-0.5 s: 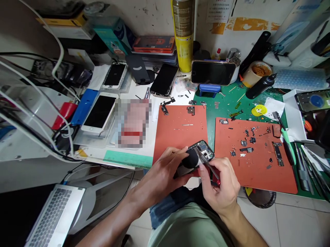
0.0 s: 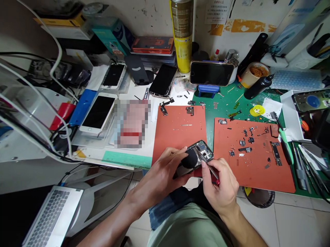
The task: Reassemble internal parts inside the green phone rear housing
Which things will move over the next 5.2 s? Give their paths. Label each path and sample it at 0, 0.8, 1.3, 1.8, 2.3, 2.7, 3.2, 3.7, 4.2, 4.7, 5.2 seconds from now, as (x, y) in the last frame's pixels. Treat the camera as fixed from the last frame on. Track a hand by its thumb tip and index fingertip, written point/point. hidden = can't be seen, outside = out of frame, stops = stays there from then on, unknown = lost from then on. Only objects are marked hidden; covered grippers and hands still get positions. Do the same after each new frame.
red-capped precision screwdriver: (210, 170) (210, 170) (211, 169) (220, 171) (225, 171) (226, 172) (224, 172) (219, 168) (215, 168) (214, 167) (216, 167)
left hand: (188, 173)/(193, 155) (188, 172)/(192, 153) (187, 173)/(192, 151) (190, 168)/(194, 152) (185, 140)/(189, 142) (188, 131)/(190, 130) (191, 175)/(193, 152) (189, 174)/(193, 151) (188, 173)/(194, 151) (188, 173)/(193, 155) (187, 173)/(192, 156)
right hand: (205, 165)/(206, 166) (205, 165)/(206, 165) (206, 166)/(207, 165) (213, 167)/(217, 168) (220, 167)/(222, 168) (221, 168)/(223, 170) (216, 167)/(221, 167) (213, 163)/(215, 165) (209, 164)/(211, 165) stops

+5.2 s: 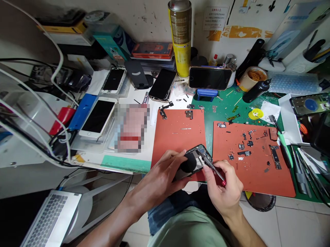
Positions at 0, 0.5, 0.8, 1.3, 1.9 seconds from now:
red-capped precision screwdriver: (216, 172) (216, 172) (215, 172) (217, 172) (225, 174)
right hand: (208, 167)/(211, 168) (209, 168)/(211, 168) (209, 168)/(211, 168) (209, 168)/(212, 168) (218, 170)/(222, 170)

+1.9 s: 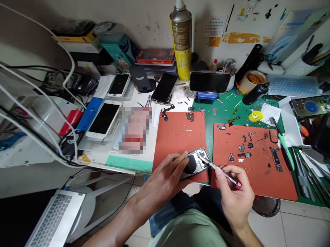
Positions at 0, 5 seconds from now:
green phone rear housing: (192, 164) (190, 183)
left hand: (189, 177)/(193, 158) (184, 200)/(175, 176)
right hand: (218, 170)/(221, 171) outside/(195, 237)

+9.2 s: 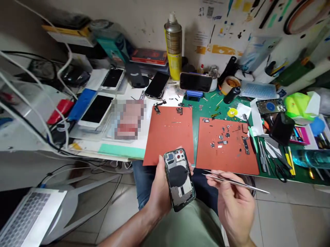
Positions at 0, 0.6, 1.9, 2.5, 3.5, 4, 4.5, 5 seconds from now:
long metal tweezers: (236, 183) (213, 184) (212, 192) (213, 198) (215, 201) (212, 206) (210, 208) (218, 190)
right hand: (225, 181)/(222, 175) (196, 182)/(196, 175) (196, 183)/(195, 179) (197, 185)/(196, 182) (197, 185)/(200, 183) (197, 187)/(197, 184) (194, 187)/(196, 185) (202, 182)/(205, 179)

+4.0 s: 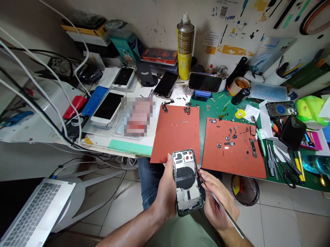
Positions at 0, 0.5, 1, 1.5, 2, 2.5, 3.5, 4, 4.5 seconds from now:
long metal tweezers: (221, 207) (219, 208) (227, 191) (229, 175) (228, 191) (227, 188) (227, 192) (226, 194) (227, 195)
left hand: (172, 154)/(196, 162) (173, 153)/(194, 164) (174, 152)/(198, 165) (172, 153)/(195, 159) (174, 156)/(198, 165) (177, 161)/(197, 161) (178, 163)/(197, 162) (178, 162)/(197, 160) (177, 158)/(195, 156)
right hand: (204, 187)/(207, 183) (201, 187)/(205, 185) (209, 182)/(213, 179) (221, 175)/(221, 171) (208, 184)/(212, 178) (208, 179)/(210, 174) (208, 181)/(212, 176) stops

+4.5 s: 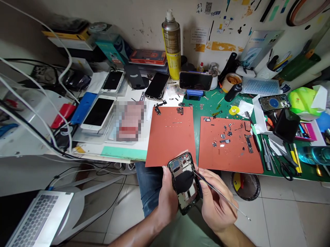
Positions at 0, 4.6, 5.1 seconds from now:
green phone rear housing: (184, 183) hidden (170, 144)
long metal tweezers: (222, 195) (273, 153) (323, 178)
right hand: (203, 182)/(205, 178) (274, 156)/(271, 157) (309, 173)/(305, 170)

